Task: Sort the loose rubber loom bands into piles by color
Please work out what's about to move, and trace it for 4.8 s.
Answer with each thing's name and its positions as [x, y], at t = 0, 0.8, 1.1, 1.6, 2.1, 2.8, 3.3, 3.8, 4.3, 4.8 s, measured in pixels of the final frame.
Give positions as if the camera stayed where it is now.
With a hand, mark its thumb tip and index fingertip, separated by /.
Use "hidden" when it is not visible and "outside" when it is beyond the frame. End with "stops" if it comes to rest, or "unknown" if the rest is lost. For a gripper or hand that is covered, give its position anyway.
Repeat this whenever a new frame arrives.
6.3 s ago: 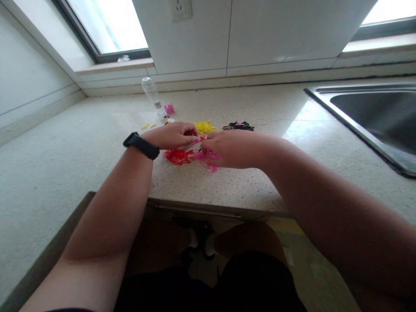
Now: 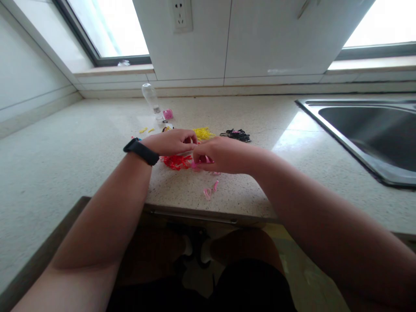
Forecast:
small bunch of pink loom bands: [192, 143] [202, 135] [204, 134] [201, 134] [203, 136] [203, 136] [202, 135] [201, 136] [201, 136] [202, 133]
left hand: [197, 149]/[195, 148] [204, 137]/[206, 142] [204, 139]/[206, 140] [205, 141]/[202, 143] [204, 143]/[203, 144] [201, 141]/[202, 142] [201, 140]/[201, 141] [204, 143]/[203, 145] [206, 144]/[203, 146] [206, 138]/[202, 141]
right hand: [199, 167]/[201, 167] [203, 139]/[204, 139] [205, 134]/[207, 133] [202, 134]/[204, 134] [202, 134]/[206, 134] [204, 131]/[205, 134] [206, 131]/[206, 131] [201, 136]/[204, 136] [199, 137]/[204, 138] [203, 130]/[205, 133]

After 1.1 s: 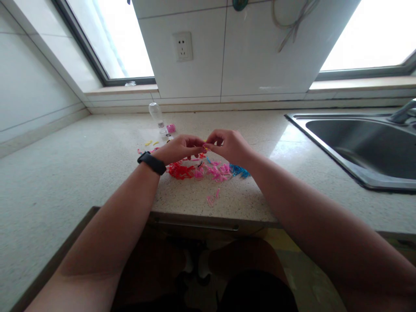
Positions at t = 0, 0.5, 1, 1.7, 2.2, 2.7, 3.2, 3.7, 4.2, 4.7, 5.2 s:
small bunch of pink loom bands: [205, 146] [203, 147] [205, 148] [204, 149] [203, 147] [203, 148] [202, 148] [203, 145] [203, 144] [197, 141] [189, 130]
pink loom band: hidden hidden hidden hidden hidden hidden hidden hidden hidden [201, 152] [207, 147]
left hand: [206, 151]/[207, 152] [207, 153]/[203, 154] [206, 154]/[204, 155] [203, 153]/[204, 154] [202, 152]/[203, 153] [206, 154]/[204, 156] [207, 155]/[204, 157] [207, 150]/[203, 153] [205, 147]/[203, 150] [200, 142]/[199, 144] [192, 128]/[190, 132]
right hand: [206, 146]/[208, 146] [203, 147]/[206, 146] [204, 147]/[207, 147] [206, 144]/[206, 146] [207, 144]/[207, 144] [203, 148]/[205, 148] [201, 149]/[205, 150] [204, 143]/[206, 145] [206, 139]/[208, 139] [202, 153]/[202, 153] [208, 149]/[208, 149]

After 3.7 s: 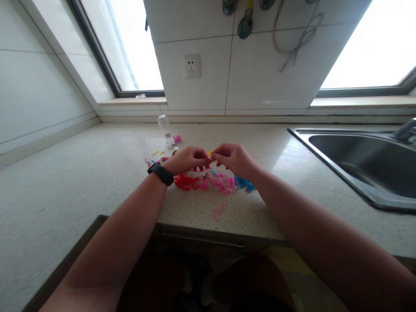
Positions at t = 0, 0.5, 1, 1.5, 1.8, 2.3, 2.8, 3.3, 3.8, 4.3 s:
small bunch of pink loom bands: [210, 158] [209, 157] [204, 153] [196, 143] [196, 141] [198, 141] [201, 142] [201, 141] [201, 143] [207, 148]
pink loom band: hidden hidden [207, 165] [214, 159] [217, 153] [223, 146] [219, 165] stops
left hand: [213, 163]/[209, 165] [211, 160]/[210, 162] [207, 155]/[205, 156] [200, 141]/[197, 144] [200, 140]/[197, 144] [202, 140]/[199, 143] [204, 142]/[201, 146] [204, 142]/[201, 147] [205, 142]/[202, 147] [211, 149]/[206, 153]
right hand: [211, 156]/[212, 157] [213, 152]/[214, 152] [209, 165]/[209, 165] [214, 161]/[214, 161] [217, 154]/[218, 154] [223, 146]/[222, 147] [223, 166]/[220, 167] [223, 165]/[220, 165] [222, 169]/[220, 169] [222, 164]/[223, 169]

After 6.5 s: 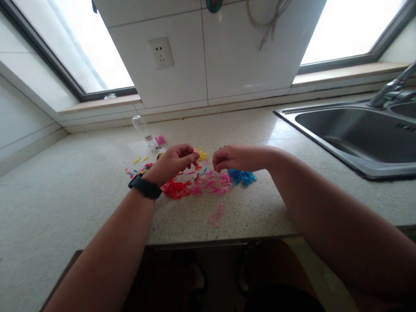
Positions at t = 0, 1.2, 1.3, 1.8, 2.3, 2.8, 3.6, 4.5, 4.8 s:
small bunch of pink loom bands: [197, 154] [193, 152] [193, 153] [195, 164] [198, 168] [189, 152] [192, 161] [185, 148] [182, 147]
small clump of pink loom bands: [197, 189] [197, 189] [197, 189] [197, 189] [197, 189] [197, 190] [206, 188] hidden hidden
left hand: [200, 156]/[196, 160] [196, 155]/[194, 158] [196, 156]/[194, 159] [200, 166]/[196, 169] [201, 172]/[199, 173] [193, 155]/[191, 158] [196, 163]/[194, 166] [188, 150]/[185, 153] [185, 146]/[182, 149]
right hand: [218, 170]/[217, 172] [217, 157]/[210, 159] [216, 160]/[208, 162] [215, 165]/[212, 169] [219, 166]/[212, 171] [210, 185]/[197, 192] [213, 178]/[207, 187] [210, 170]/[209, 171] [210, 167]/[210, 167]

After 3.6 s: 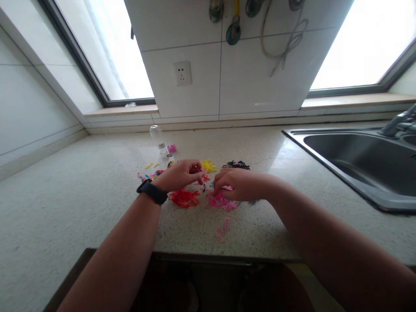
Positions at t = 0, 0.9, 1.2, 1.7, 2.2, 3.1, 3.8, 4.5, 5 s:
small bunch of pink loom bands: [202, 172] [197, 160] stops
blue loom band: [211, 185] [214, 183] [217, 179] [240, 182] hidden hidden hidden hidden hidden
black loom band: [204, 188] [204, 188] [204, 188] [204, 188] [204, 188] [204, 186] [238, 161] [238, 163] hidden
left hand: [206, 175]/[203, 177] [200, 162]/[197, 165] [197, 158]/[194, 161] [198, 160]/[195, 163] stops
right hand: [221, 192]/[215, 200] [218, 183]/[217, 183] [219, 180]/[218, 180] [243, 185]/[242, 185] [216, 176]/[214, 177] [208, 187]/[204, 188] [240, 161]/[238, 161] [240, 163]/[239, 164] [224, 186]/[221, 187]

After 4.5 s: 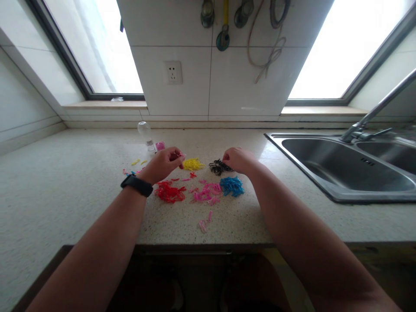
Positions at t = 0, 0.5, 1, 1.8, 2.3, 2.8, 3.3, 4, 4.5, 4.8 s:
small bunch of pink loom bands: [183, 158] [182, 156] [182, 156] [177, 150] [177, 150] [178, 151] stops
red loom band: [192, 175] [192, 175] [191, 174] [175, 180] hidden hidden hidden hidden hidden hidden
pink loom band: [185, 179] [185, 179] [185, 179] [185, 179] [185, 179] [182, 178] [186, 181] [193, 189] hidden hidden
left hand: [186, 158]/[182, 161] [186, 158]/[182, 160] [185, 157]/[182, 160] [180, 151]/[178, 154] [181, 152]/[178, 155] stops
right hand: [225, 161]/[224, 163] [209, 182]/[206, 183] [192, 177]/[195, 175] [177, 183]/[175, 179] [191, 171]/[183, 172] [182, 176]/[180, 176] [188, 181]/[188, 181] [196, 190]/[198, 188] [190, 183]/[185, 184] [197, 191]/[193, 198]

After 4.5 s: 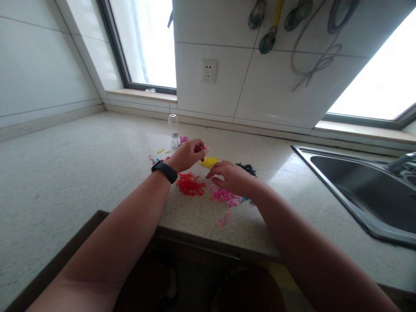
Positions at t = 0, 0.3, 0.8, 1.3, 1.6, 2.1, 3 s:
small bunch of pink loom bands: [205, 150] [206, 150] [206, 150] [206, 151] [206, 151] [209, 155] [218, 166]
left hand: [209, 151]/[205, 153] [209, 152]/[205, 153] [210, 152]/[206, 154] [210, 153]/[206, 154] [210, 153]/[206, 154] [211, 157]/[209, 159] [220, 169]/[217, 171]
right hand: [212, 181]/[206, 181] [218, 190]/[213, 196] [214, 203]/[212, 202] [218, 222]/[208, 204] [223, 203]/[215, 195] [224, 190]/[222, 182] [222, 165]/[221, 165]

